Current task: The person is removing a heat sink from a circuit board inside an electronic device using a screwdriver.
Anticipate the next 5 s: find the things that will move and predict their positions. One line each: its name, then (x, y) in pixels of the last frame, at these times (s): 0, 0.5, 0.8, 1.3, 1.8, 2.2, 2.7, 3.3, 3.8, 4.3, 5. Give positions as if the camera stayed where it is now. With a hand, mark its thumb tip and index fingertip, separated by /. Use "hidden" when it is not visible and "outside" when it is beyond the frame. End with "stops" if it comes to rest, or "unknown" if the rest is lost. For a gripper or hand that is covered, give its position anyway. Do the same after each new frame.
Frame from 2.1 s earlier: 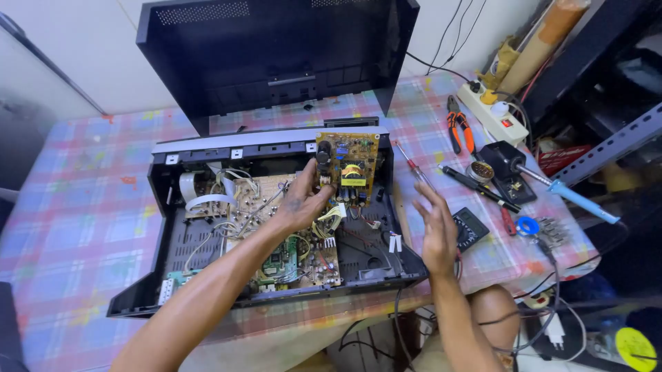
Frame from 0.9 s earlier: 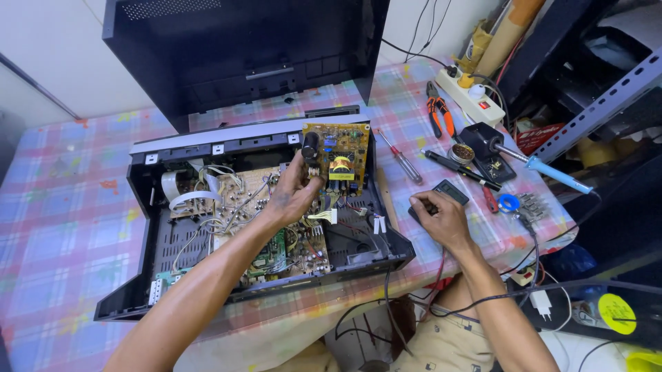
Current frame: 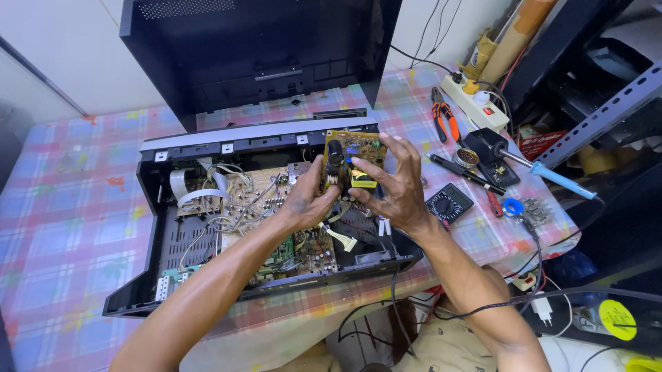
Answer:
yellow-brown power circuit board: (355, 165) (349, 170) (340, 166) (346, 163) (348, 162) (345, 163) (350, 150) (359, 148) (345, 146) stops
finned aluminium heat sink: (536, 212) (536, 212) (536, 212) (535, 207) (545, 194) (443, 136) (393, 138) (397, 139) (413, 141) (398, 154) (386, 160)
left hand: (339, 190)/(340, 175) (329, 187)/(334, 174) (322, 185)/(327, 174) (327, 184)/(333, 172) (331, 181)/(336, 168) (328, 184)/(327, 171) (341, 169)/(341, 154) (366, 177)/(345, 137) (351, 171)/(330, 144) (351, 173)/(330, 145) (356, 173)/(333, 140)
right hand: (351, 191)/(354, 159) (381, 199)/(395, 168) (477, 194)/(480, 178) (541, 210)/(551, 201) (551, 204)/(560, 191) (448, 144)/(474, 105) (401, 146)/(408, 126) (399, 153)/(415, 127) (414, 159)/(441, 136) (389, 172)/(417, 138) (378, 186)/(401, 148)

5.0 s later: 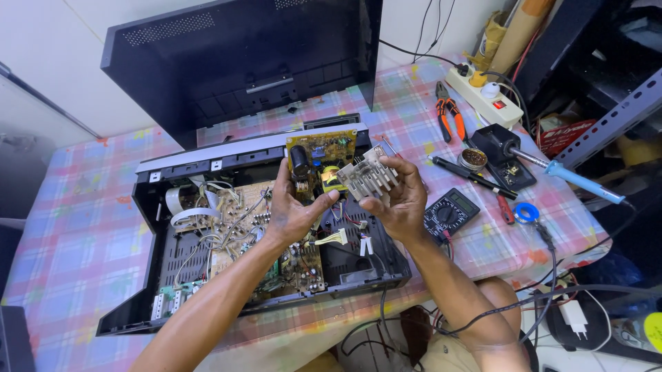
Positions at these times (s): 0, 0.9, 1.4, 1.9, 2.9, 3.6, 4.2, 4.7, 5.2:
yellow-brown power circuit board: (322, 164) (318, 161) (323, 164) (323, 165) (326, 166) (333, 172) (332, 167) (331, 174) (336, 184)
finned aluminium heat sink: (369, 174) (390, 153) (392, 145) (397, 144) (382, 152) (374, 162) (348, 186) (362, 176) (369, 167)
left hand: (332, 191)/(308, 157) (326, 184)/(307, 159) (327, 187)/(309, 163) (327, 189)/(310, 163) (334, 190)/(315, 164) (338, 199)/(319, 167) (337, 200)/(319, 165) (339, 201)/(323, 167) (341, 197)/(327, 168)
right hand: (359, 202)/(385, 159) (408, 159)/(401, 146) (421, 146)/(401, 158) (423, 152)/(406, 153) (408, 158)/(385, 154) (390, 173)/(390, 146) (355, 205)/(369, 167) (370, 193)/(379, 159) (381, 181)/(384, 156)

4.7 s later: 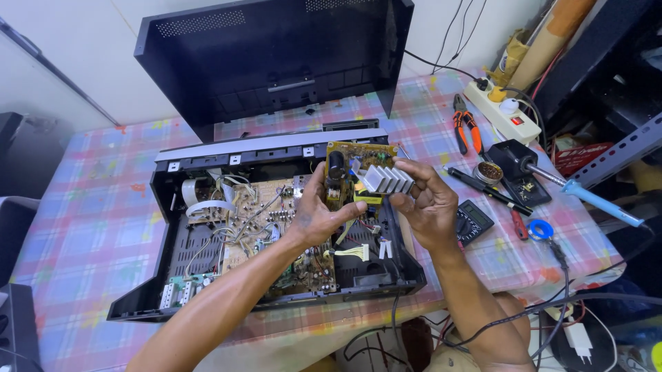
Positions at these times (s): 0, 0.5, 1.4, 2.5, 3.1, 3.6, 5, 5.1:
finned aluminium heat sink: (385, 180) (392, 172) (404, 167) (400, 169) (411, 157) (415, 156) (411, 158) (407, 159)
right hand: (392, 197)/(403, 164) (404, 186)/(407, 161) (422, 179)/(418, 162) (408, 182)/(415, 162) (435, 167)/(428, 150) (437, 163)/(425, 155) (436, 168)/(421, 154) (431, 170)/(418, 153)

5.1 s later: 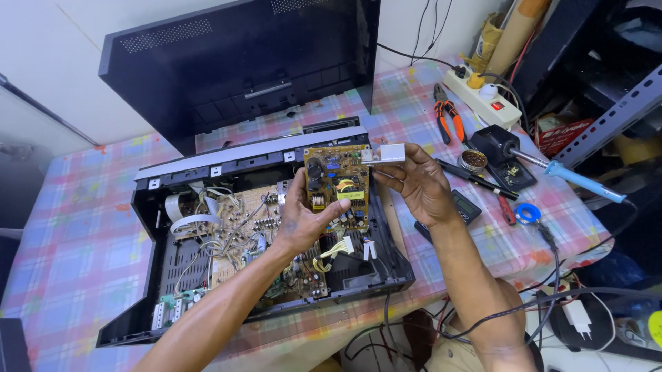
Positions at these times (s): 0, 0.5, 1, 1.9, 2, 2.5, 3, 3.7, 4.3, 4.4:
finned aluminium heat sink: (385, 155) (368, 173) (360, 182) (357, 195) (357, 196) (353, 200) (359, 207) (361, 192) (368, 181) (378, 170)
left hand: (340, 202)/(322, 173) (346, 205)/(325, 175) (352, 208)/(328, 173) (349, 217)/(327, 174) (349, 215)/(327, 176) (344, 216)/(323, 176) (346, 221)/(324, 176) (341, 211)/(322, 177) stops
right hand: (410, 164)/(396, 147) (377, 187)/(380, 158) (370, 196)/(374, 169) (369, 208)/(372, 183) (370, 208)/(374, 182) (367, 214)/(371, 193) (371, 223)/(379, 200) (374, 206)/(372, 207) (383, 190)/(381, 197) (387, 189)/(397, 181)

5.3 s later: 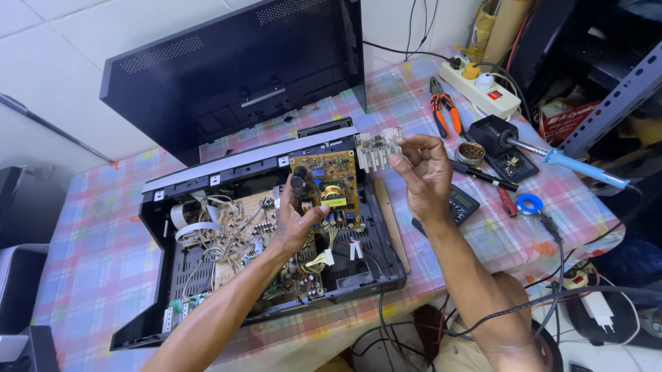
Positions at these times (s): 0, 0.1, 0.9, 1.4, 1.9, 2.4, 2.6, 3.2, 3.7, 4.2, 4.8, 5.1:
yellow-brown power circuit board: (326, 187) (326, 187) (321, 185) (334, 191) (343, 205) stops
finned aluminium heat sink: (378, 150) (370, 155) (355, 180) (361, 178) (361, 173) (343, 174) (335, 172) (343, 181) (317, 194) (306, 190) (295, 187) (294, 188)
screwdriver with red collar: (396, 157) (396, 157) (396, 157) (396, 157) (396, 157) (396, 157) (396, 157) (396, 157) (396, 157) (397, 162) (387, 169) (355, 198)
left hand: (324, 211)/(312, 182) (326, 211)/(314, 181) (326, 199)/(310, 179) (346, 207)/(333, 187) (349, 220)/(338, 185) (356, 211)/(336, 148) (342, 205)/(321, 144) (340, 209)/(330, 148) (304, 177)/(326, 158) (290, 173)/(318, 164) (277, 169)/(316, 158) (279, 170)/(316, 156)
right hand: (391, 155)/(409, 136) (382, 162)/(408, 137) (359, 194)/(364, 152) (366, 192)/(368, 153) (364, 188)/(368, 157) (349, 196)/(347, 191) (345, 200)/(342, 191) (351, 189)/(357, 163) (342, 210)/(337, 192) (406, 181)/(400, 164) (394, 179)/(392, 164) (361, 209)/(358, 196)

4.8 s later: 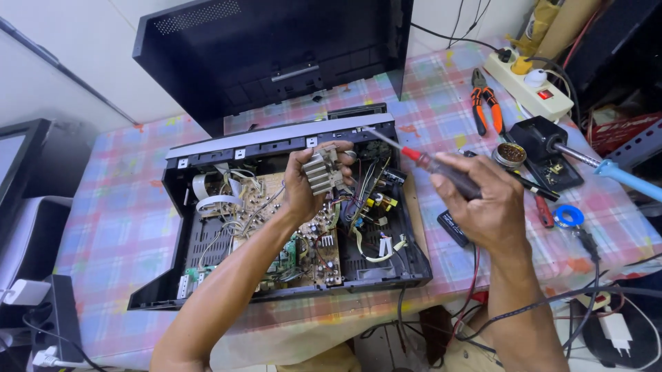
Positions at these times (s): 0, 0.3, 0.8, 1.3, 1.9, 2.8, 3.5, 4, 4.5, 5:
finned aluminium heat sink: (324, 170) (323, 171) (325, 172) (328, 170) (327, 170) (327, 171) (331, 176) (343, 180) (356, 189) (361, 187)
screwdriver with red collar: (428, 162) (391, 190) (390, 187) (383, 195) (379, 190) (379, 191) (383, 196) (385, 193) (379, 194) (380, 191)
left hand: (308, 150)/(348, 142) (310, 151)/(348, 140) (314, 153)/(349, 142) (316, 155)/(353, 144) (310, 157)/(342, 140) (311, 161)/(343, 139) (318, 172)/(348, 146) (328, 177)/(357, 150) (348, 189)/(371, 159) (347, 185)/(375, 158)
right hand: (434, 175)/(435, 158) (396, 202)/(395, 188) (397, 200)/(395, 185) (397, 208)/(379, 192) (378, 201)/(387, 175) (379, 204)/(393, 194) (384, 211)/(393, 190) (383, 201)/(381, 190) (383, 198)/(382, 198) (383, 200)/(366, 183)

